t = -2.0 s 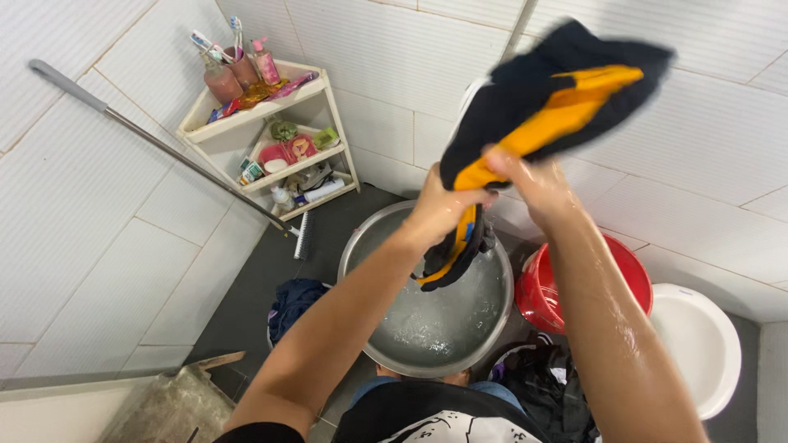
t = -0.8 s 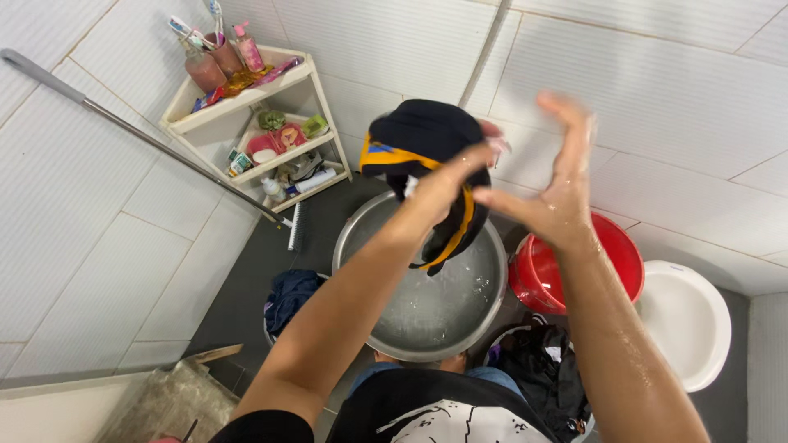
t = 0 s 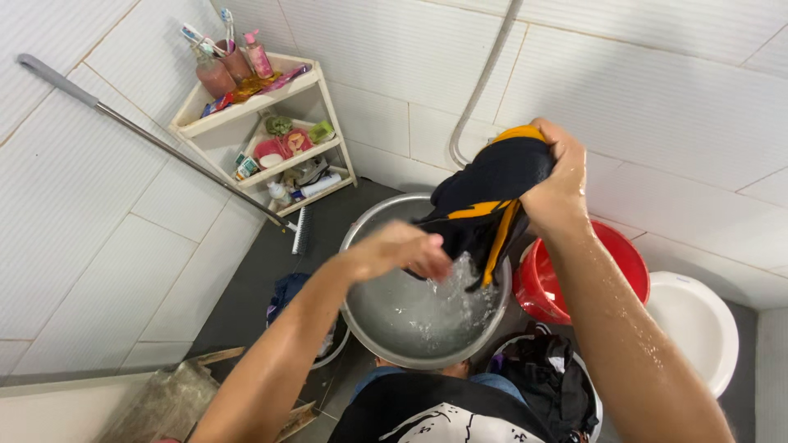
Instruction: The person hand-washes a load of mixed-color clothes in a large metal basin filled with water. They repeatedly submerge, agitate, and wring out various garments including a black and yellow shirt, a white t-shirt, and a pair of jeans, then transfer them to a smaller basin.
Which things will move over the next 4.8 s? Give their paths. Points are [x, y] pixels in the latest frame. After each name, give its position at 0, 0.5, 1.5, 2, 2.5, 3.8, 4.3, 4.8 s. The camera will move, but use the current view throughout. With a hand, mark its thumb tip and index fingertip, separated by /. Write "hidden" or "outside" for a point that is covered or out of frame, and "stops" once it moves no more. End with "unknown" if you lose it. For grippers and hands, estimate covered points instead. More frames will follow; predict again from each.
black and yellow garment: [490, 191] [503, 182] [470, 242] [477, 173] [472, 170] [393, 126] [413, 167] [415, 174]
left hand: [446, 229]/[450, 253] [511, 198]/[492, 133] [513, 199]/[516, 171] [522, 166]/[514, 134] [499, 189]/[463, 117] [467, 142]/[455, 141] [464, 189]/[461, 145] [472, 182]/[471, 164]
right hand: [498, 155]/[508, 150] [519, 174]/[536, 95] [473, 163]/[486, 149] [474, 224]/[459, 179] [448, 192]/[458, 157] [437, 211]/[448, 186] [429, 179]/[441, 100] [449, 232]/[448, 172]

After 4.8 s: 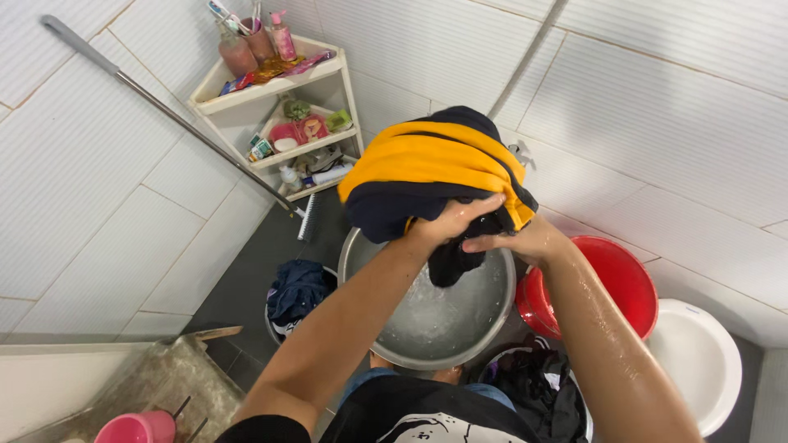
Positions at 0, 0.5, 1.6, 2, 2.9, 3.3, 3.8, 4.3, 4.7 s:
black and yellow garment: [433, 178] [446, 172] [406, 172] [347, 223] [324, 295] stops
left hand: [499, 196]/[499, 177] [502, 208]/[509, 133] [419, 145]/[453, 145] [318, 209]/[359, 221] [270, 227]/[282, 235] [357, 280]/[342, 261] [365, 313]/[341, 304] [362, 309]/[356, 311] [365, 310]/[356, 312]
right hand: [470, 246]/[474, 183] [481, 203]/[484, 163] [423, 220]/[438, 210] [317, 236]/[329, 212] [317, 232]/[326, 233] [395, 269]/[399, 268] [456, 342]/[478, 354] [463, 348]/[464, 352] [461, 347]/[464, 349]

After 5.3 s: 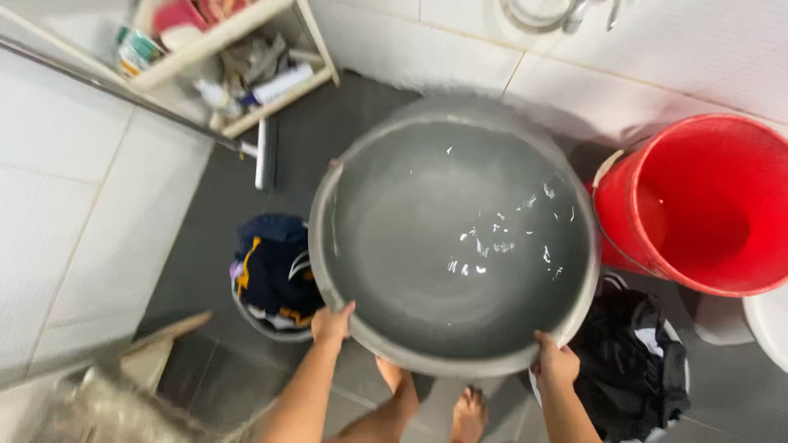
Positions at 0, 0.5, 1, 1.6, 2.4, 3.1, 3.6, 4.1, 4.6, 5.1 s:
large metal basin: [454, 240] [467, 244] [462, 219] [465, 209] [462, 252] [407, 201] [467, 210] [482, 225] [450, 242] [450, 242]
left hand: [356, 302]/[343, 313] [352, 267]/[343, 275] [363, 228]/[326, 223] [469, 237]/[450, 229] [540, 143]/[449, 172] [565, 182]/[485, 161] [443, 260]/[411, 244] [374, 285]/[366, 274] [432, 129]/[424, 79] [484, 65]/[483, 44]
right hand: [539, 336]/[541, 343] [561, 324]/[560, 338] [575, 271]/[575, 282] [586, 209]/[591, 221] [635, 116]/[656, 139] [560, 234]/[562, 207] [484, 274]/[493, 262] [484, 346]/[475, 320] [562, 115]/[576, 85] [604, 57]/[618, 42]

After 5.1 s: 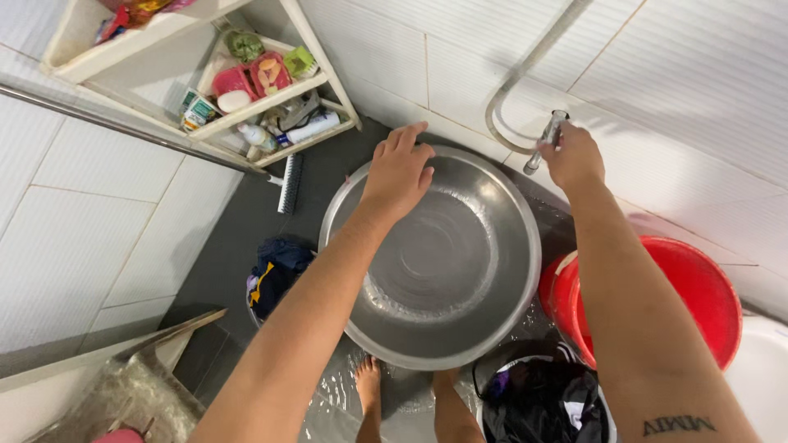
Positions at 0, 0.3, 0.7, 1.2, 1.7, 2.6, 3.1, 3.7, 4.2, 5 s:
chrome faucet handle: [558, 126] [563, 121] [565, 115] [575, 132] [575, 132] hidden hidden hidden hidden hidden
small black garment: [542, 400] [542, 400] [542, 400] [542, 400] [542, 400] hidden hidden hidden [589, 423] [442, 262]
left hand: [427, 170]/[428, 156] [425, 179]/[425, 167] [422, 186]/[423, 176] [409, 196]/[406, 196] [402, 227]/[400, 220] [442, 228]/[442, 224] [453, 271]/[460, 240] [466, 280]/[492, 269] [494, 307]/[514, 295] [468, 229]/[464, 199]
right hand: [543, 150]/[558, 136] [572, 151]/[561, 115] [578, 128]/[566, 118] [534, 177]/[535, 157] [483, 267]/[489, 256] [491, 225]/[500, 213] [487, 234]/[468, 210] [534, 282]/[547, 275] [631, 415]/[659, 410] [519, 249]/[523, 238]

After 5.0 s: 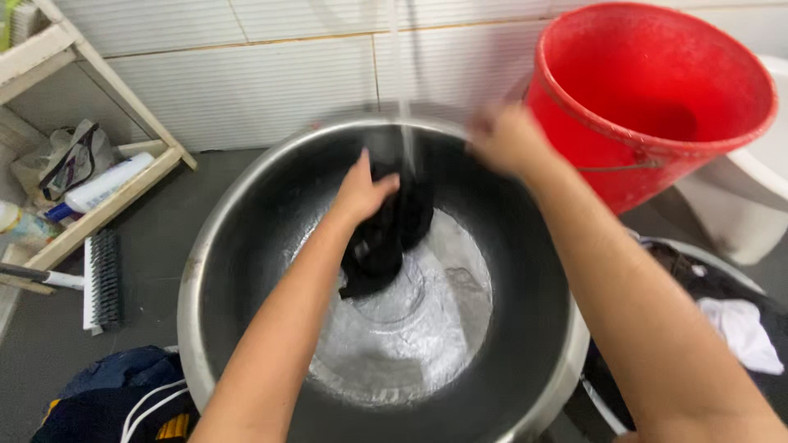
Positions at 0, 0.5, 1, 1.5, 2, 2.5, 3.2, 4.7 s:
large metal basin: [384, 295] [384, 295] [396, 254] [381, 261] [365, 277] stops
small black garment: [384, 231] [381, 240] [385, 251] stops
black garment with white lining: [726, 335] [726, 335] [726, 335] [726, 335] [726, 335] outside [425, 186] [422, 258]
brown garment: hidden hidden hidden hidden hidden [694, 357] [694, 357] [650, 274]
left hand: [396, 180]/[369, 148] [371, 201]/[355, 176] [351, 228]/[341, 201] [352, 249]/[344, 222] [415, 234]/[409, 209] [544, 275]/[540, 220] [348, 128]/[363, 127] [328, 224]/[311, 184]
right hand: [476, 146]/[471, 133] [385, 427]/[309, 391] outside/[318, 395] [370, 435]/[347, 383] [660, 314]/[676, 289] [774, 283]/[754, 247] [675, 195]/[686, 191] outside/[516, 430]

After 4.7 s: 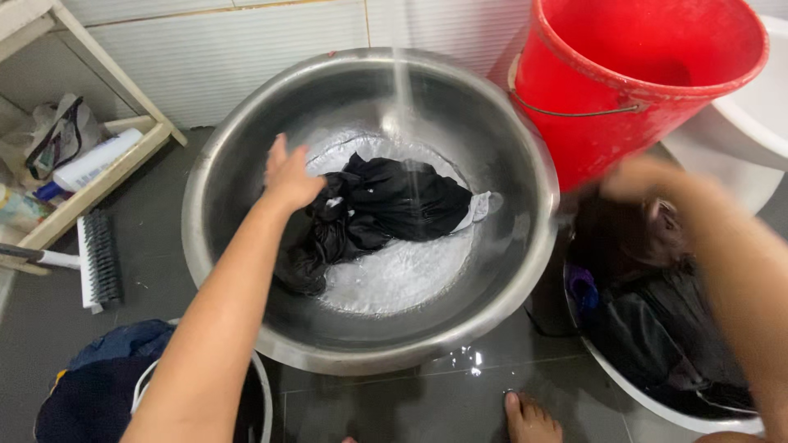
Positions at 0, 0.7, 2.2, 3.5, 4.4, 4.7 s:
brown garment: [634, 228] [395, 86] [357, 213] [466, 266] stops
narrow black garment: [665, 314] hidden hidden [637, 171] [393, 174] [405, 102]
left hand: [325, 183]/[307, 145] [349, 112]/[333, 83] [369, 187]/[358, 178] [538, 195]/[535, 118] [387, 186]/[365, 141] [397, 94]/[389, 56]
right hand: [503, 414]/[512, 388] [419, 24]/[403, 24] [408, 133]/[427, 136] [601, 131]/[594, 91] [546, 247]/[536, 256] [535, 278]/[530, 257]

